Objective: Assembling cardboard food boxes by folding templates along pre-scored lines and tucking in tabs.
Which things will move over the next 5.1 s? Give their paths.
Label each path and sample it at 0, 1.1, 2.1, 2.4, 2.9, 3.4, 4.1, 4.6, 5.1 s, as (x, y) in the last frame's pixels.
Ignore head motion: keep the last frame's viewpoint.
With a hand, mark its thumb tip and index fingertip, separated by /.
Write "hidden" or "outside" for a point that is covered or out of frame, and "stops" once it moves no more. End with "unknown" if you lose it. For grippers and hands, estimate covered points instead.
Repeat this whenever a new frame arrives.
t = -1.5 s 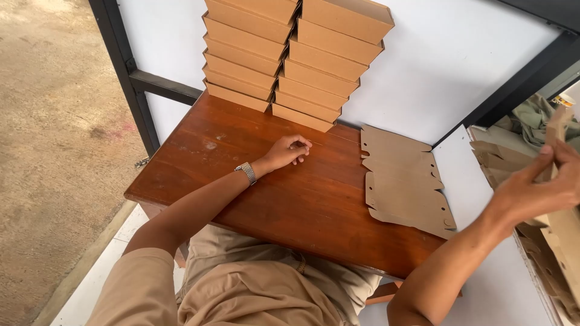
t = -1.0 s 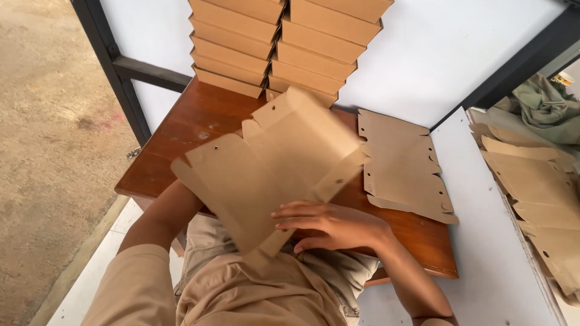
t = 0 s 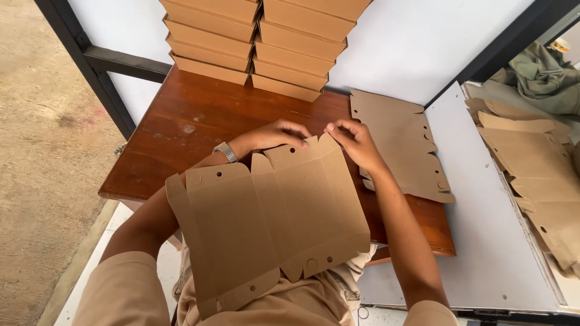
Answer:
flat brown cardboard box template: (270, 219) (283, 191) (288, 196) (282, 191) (280, 197) (285, 199) (284, 198) (294, 200) (299, 201)
left hand: (308, 148)/(314, 142) (343, 132)/(353, 117) (357, 131)/(353, 128) (342, 123)/(341, 118) (342, 133)/(337, 128) (342, 136)/(342, 129) (323, 129)/(320, 130) (338, 124)/(336, 132) (341, 138)/(353, 139)
right hand: (328, 126)/(325, 132) (356, 108)/(353, 122) (364, 117)/(360, 129) (355, 116)/(351, 125) (347, 121)/(347, 124) (354, 122)/(350, 128) (348, 126)/(348, 132) (354, 128)/(348, 119) (360, 136)/(360, 135)

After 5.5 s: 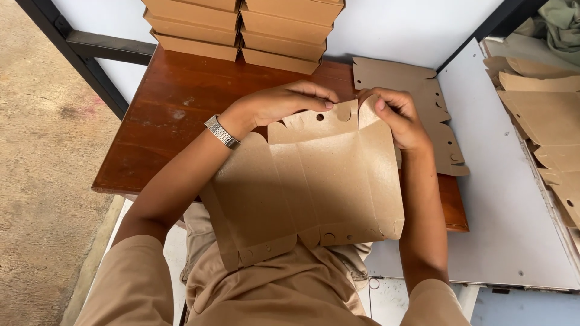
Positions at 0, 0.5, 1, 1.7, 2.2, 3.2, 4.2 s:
flat brown cardboard box template: (297, 184) (297, 185) (299, 185) (304, 180) (301, 185) (312, 172) (303, 182)
left hand: (334, 106)/(345, 110) (298, 123)/(305, 115) (300, 115)/(306, 113) (308, 115)/(307, 108) (307, 113)/(313, 99) (292, 122)/(301, 111) (309, 113)/(317, 112)
right hand: (376, 97)/(361, 107) (353, 108)/(354, 113) (349, 105)/(349, 108) (347, 101)/(348, 100) (347, 107)/(351, 105) (368, 98)/(368, 98) (360, 92)/(356, 104)

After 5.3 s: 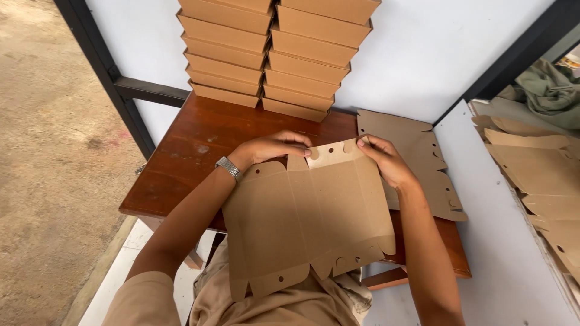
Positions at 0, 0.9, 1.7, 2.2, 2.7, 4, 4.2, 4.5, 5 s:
flat brown cardboard box template: (306, 217) (313, 220) (312, 221) (317, 221) (316, 225) (311, 226) stops
left hand: (312, 155)/(318, 152) (317, 154)/(321, 154) (317, 158)/(324, 157) (325, 160)/(328, 157) (326, 160)/(327, 159) (324, 167)/(325, 160) (325, 167)/(325, 157) (326, 166)/(327, 154) (328, 173)/(328, 162)
right hand: (358, 141)/(353, 147) (365, 138)/(359, 145) (364, 139)/(361, 148) (365, 142)/(362, 148) (358, 149)/(357, 146) (346, 158)/(346, 150) (343, 157)/(343, 152) (342, 158)/(342, 155) (339, 163)/(337, 162)

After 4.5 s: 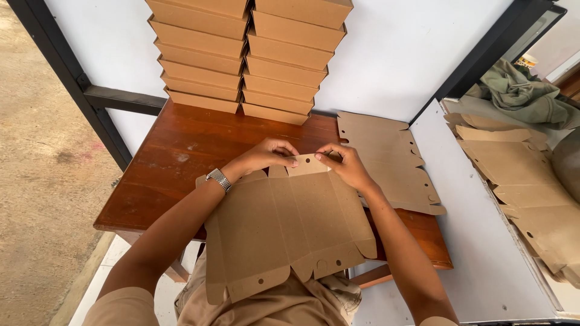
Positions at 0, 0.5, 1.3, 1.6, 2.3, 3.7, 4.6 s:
flat brown cardboard box template: (288, 225) (287, 229) (284, 229) (284, 227) (282, 224) (306, 218) (307, 218)
left hand: (300, 165)/(301, 154) (302, 172)/(302, 162) (296, 175)/(300, 164) (297, 178)/(299, 163) (297, 165)/(299, 159) (294, 175)/(295, 168) (298, 170)/(298, 167)
right hand: (315, 157)/(315, 154) (313, 163)/(311, 161) (308, 174)/(305, 167) (312, 176)/(310, 162) (321, 159)/(317, 150) (301, 174)/(306, 173) (306, 169)/(310, 169)

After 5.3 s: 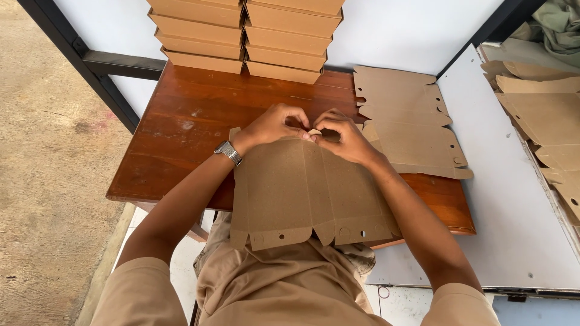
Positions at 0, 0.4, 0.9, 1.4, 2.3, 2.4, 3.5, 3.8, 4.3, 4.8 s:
flat brown cardboard box template: (318, 187) (327, 168) (332, 165) (333, 165) (332, 163) (334, 161) (342, 178) (340, 178) (342, 177) (346, 167)
left hand: (312, 138)/(312, 128) (286, 98)/(278, 99) (292, 96)/(291, 76) (289, 85)/(288, 78) (284, 77)/(286, 80) (279, 72)/(282, 75) (296, 85)/(297, 90) (295, 87)/(297, 93) (296, 91)/(296, 96) (293, 90)/(291, 82)
right hand: (314, 137)/(317, 137) (334, 115)/(336, 116) (348, 111)/(349, 112) (347, 111)/(349, 113) (345, 109)/(348, 115) (348, 107)/(353, 111) (301, 89)/(305, 96) (299, 89)/(303, 96) (299, 94)/(306, 102) (310, 105)/(307, 79)

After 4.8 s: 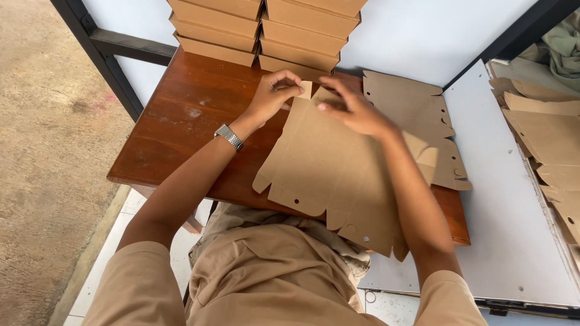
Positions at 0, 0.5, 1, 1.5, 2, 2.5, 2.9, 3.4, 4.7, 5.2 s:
flat brown cardboard box template: (349, 172) (339, 160) (308, 155) (308, 192) (337, 170) (302, 216) (300, 216) (298, 217) (308, 209) (309, 209)
left hand: (304, 91)/(303, 83) (284, 57)/(310, 82) (291, 86)/(292, 82) (329, 135)/(334, 134) (307, 88)/(316, 122) (326, 128)/(327, 124) (330, 128)/(331, 121) (323, 127)/(327, 122) stops
right hand: (321, 108)/(319, 81) (358, 97)/(359, 97) (404, 88)/(398, 113) (354, 115)/(345, 115) (381, 96)/(378, 98) (330, 126)/(330, 126) (331, 119)/(328, 125) (328, 121)/(326, 126) (356, 115)/(349, 122) (369, 111)/(353, 134)

